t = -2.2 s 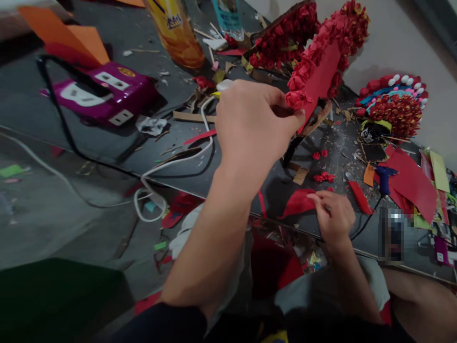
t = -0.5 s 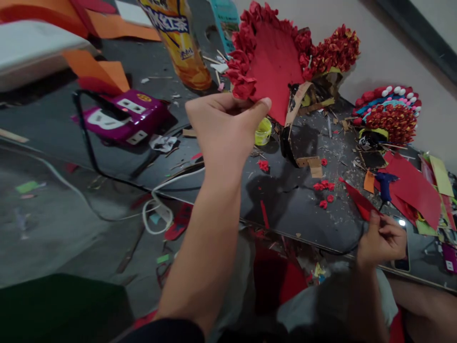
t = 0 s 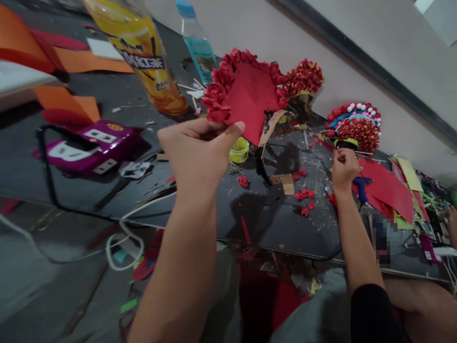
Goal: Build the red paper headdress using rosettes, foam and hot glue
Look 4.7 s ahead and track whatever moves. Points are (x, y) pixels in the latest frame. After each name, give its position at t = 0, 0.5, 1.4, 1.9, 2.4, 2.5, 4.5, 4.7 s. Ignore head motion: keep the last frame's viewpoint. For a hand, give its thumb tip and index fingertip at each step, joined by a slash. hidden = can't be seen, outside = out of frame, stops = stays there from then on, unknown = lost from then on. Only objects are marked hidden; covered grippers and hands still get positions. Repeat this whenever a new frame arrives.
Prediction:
red paper headdress with rosette trim: (250, 97) (260, 98) (312, 142) (309, 141) (310, 140) (309, 140) (309, 140) (312, 143)
small red paper offcut: (326, 145) (315, 132) hidden hidden hidden hidden hidden hidden
left hand: (241, 127)/(235, 130) (248, 130)/(242, 133) (284, 147)/(278, 151) (282, 148)/(277, 148) (284, 148)/(276, 142) stops
right hand: (338, 150)/(336, 160) (323, 153)/(325, 155) (329, 201)/(332, 206) (336, 200)/(335, 203) (384, 213)/(375, 192) (378, 206)/(366, 186) unknown

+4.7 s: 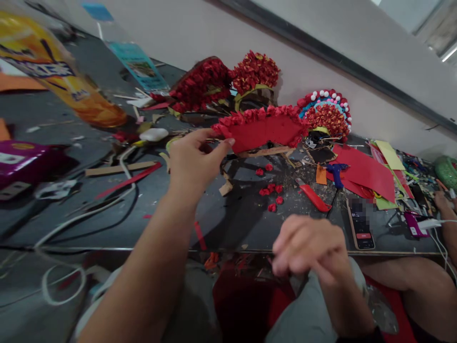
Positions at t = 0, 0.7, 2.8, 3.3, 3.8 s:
red utility knife: (314, 197) (314, 197) (309, 196) (309, 196) (325, 194)
right hand: (313, 250)/(277, 264) (309, 197)/(307, 194) (313, 201)/(314, 192) (315, 201)/(314, 191) (329, 189)/(322, 185)

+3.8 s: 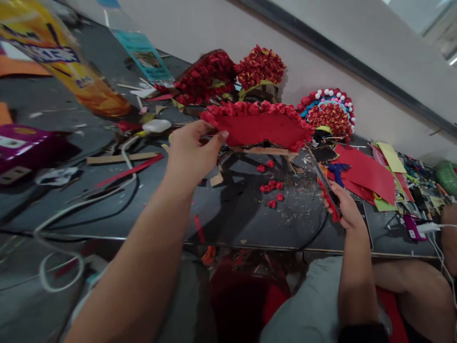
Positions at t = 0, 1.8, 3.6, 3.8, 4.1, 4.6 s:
red paper headdress with rosette trim: hidden (264, 130) (288, 139) (278, 132) (292, 139) (302, 150)
red utility knife: (327, 191) (333, 181) (337, 186) (320, 184) (306, 186) (294, 189)
right hand: (330, 188)/(323, 184) (322, 193)/(324, 184) (318, 180)/(309, 184) (299, 189)/(295, 190) (290, 198)/(286, 200) (281, 201)/(278, 191)

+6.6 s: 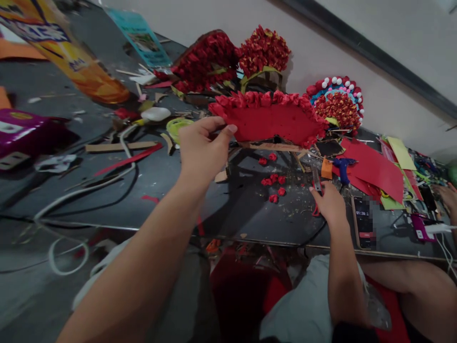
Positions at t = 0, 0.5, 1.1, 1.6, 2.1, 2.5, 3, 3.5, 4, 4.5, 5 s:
red utility knife: (317, 185) (318, 196) stops
blue hot glue gun: (343, 167) (343, 166) (368, 166) (342, 167) (331, 165) (329, 164) (330, 165) (328, 165) (327, 165) (364, 166) (335, 171)
large red paper sheet: (374, 171) (374, 171) (340, 162) (348, 164) stops
left hand: (235, 127)/(231, 136) (230, 126)/(229, 133) (234, 123)/(229, 132) (232, 125)/(230, 132) (236, 129)/(235, 136) (235, 128)/(232, 138) (234, 129)/(230, 137) (234, 128)/(230, 136) (235, 129)/(228, 139) (228, 124)/(226, 132) (225, 122)/(228, 128)
right hand: (314, 187)/(320, 186) (338, 174)/(348, 173) (363, 173)/(357, 184) (329, 181)/(324, 179) (320, 178)/(317, 178) (319, 175)/(317, 176) (319, 177)/(316, 177) (316, 178)/(316, 178) (316, 176)/(318, 173) (344, 173)/(345, 173) (334, 180)/(341, 172)

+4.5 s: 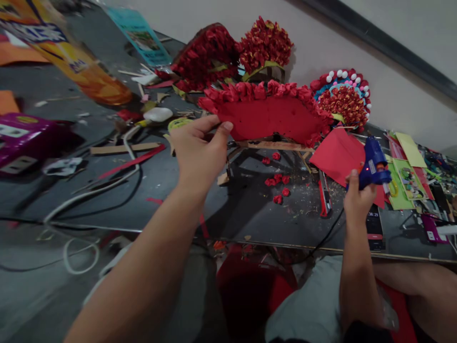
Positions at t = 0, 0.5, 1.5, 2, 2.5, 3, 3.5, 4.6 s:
red paper headdress with rosette trim: (270, 116) (269, 116) (273, 119) (293, 129) (297, 141) (304, 149) (306, 150) (291, 123)
blue hot glue gun: (373, 165) (341, 170) (342, 171) stops
small red paper rosette: (286, 179) (286, 179) (315, 157) (350, 154) (352, 155) (357, 157) (358, 157) hidden
left hand: (230, 123)/(227, 131) (227, 121)/(230, 127) (229, 121)/(230, 131) (251, 133)/(238, 158) (255, 143)/(241, 166) (256, 148)/(248, 174) (258, 150)/(247, 175) (246, 126)/(244, 133)
right hand: (352, 173)/(352, 172) (340, 179)/(347, 171) (319, 162)/(319, 157) (347, 160)/(347, 159) (348, 160)/(347, 162) (352, 161)/(356, 172) (353, 161)/(359, 172) (354, 160)/(359, 168)

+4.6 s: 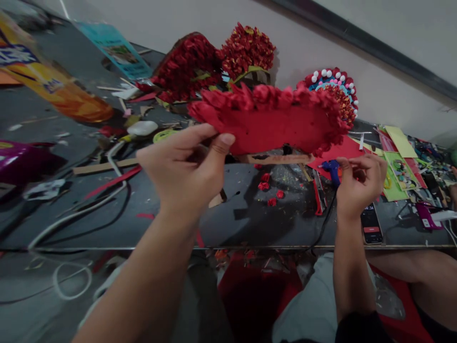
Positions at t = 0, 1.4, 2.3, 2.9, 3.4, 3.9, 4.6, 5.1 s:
red paper headdress with rosette trim: (275, 126) (228, 93) (252, 112) (250, 111) (250, 111) (251, 112) (196, 77) (191, 74)
blue hot glue gun: (332, 170) (348, 158) (330, 161) (330, 160) (329, 161) (330, 160) (347, 156) (333, 173)
left hand: (229, 132)/(227, 139) (182, 111)/(184, 116) (205, 126)/(204, 140) (204, 127)/(201, 139) (203, 125)/(203, 133) (205, 126)/(202, 140) (155, 105)/(158, 123) (151, 102)/(157, 114)
right hand: (342, 156)/(347, 164) (345, 166)/(340, 170) (329, 182)/(314, 173) (327, 182)/(314, 176) (329, 182)/(315, 174) (326, 182)/(317, 171) (342, 171)/(339, 166) (327, 175)/(331, 168)

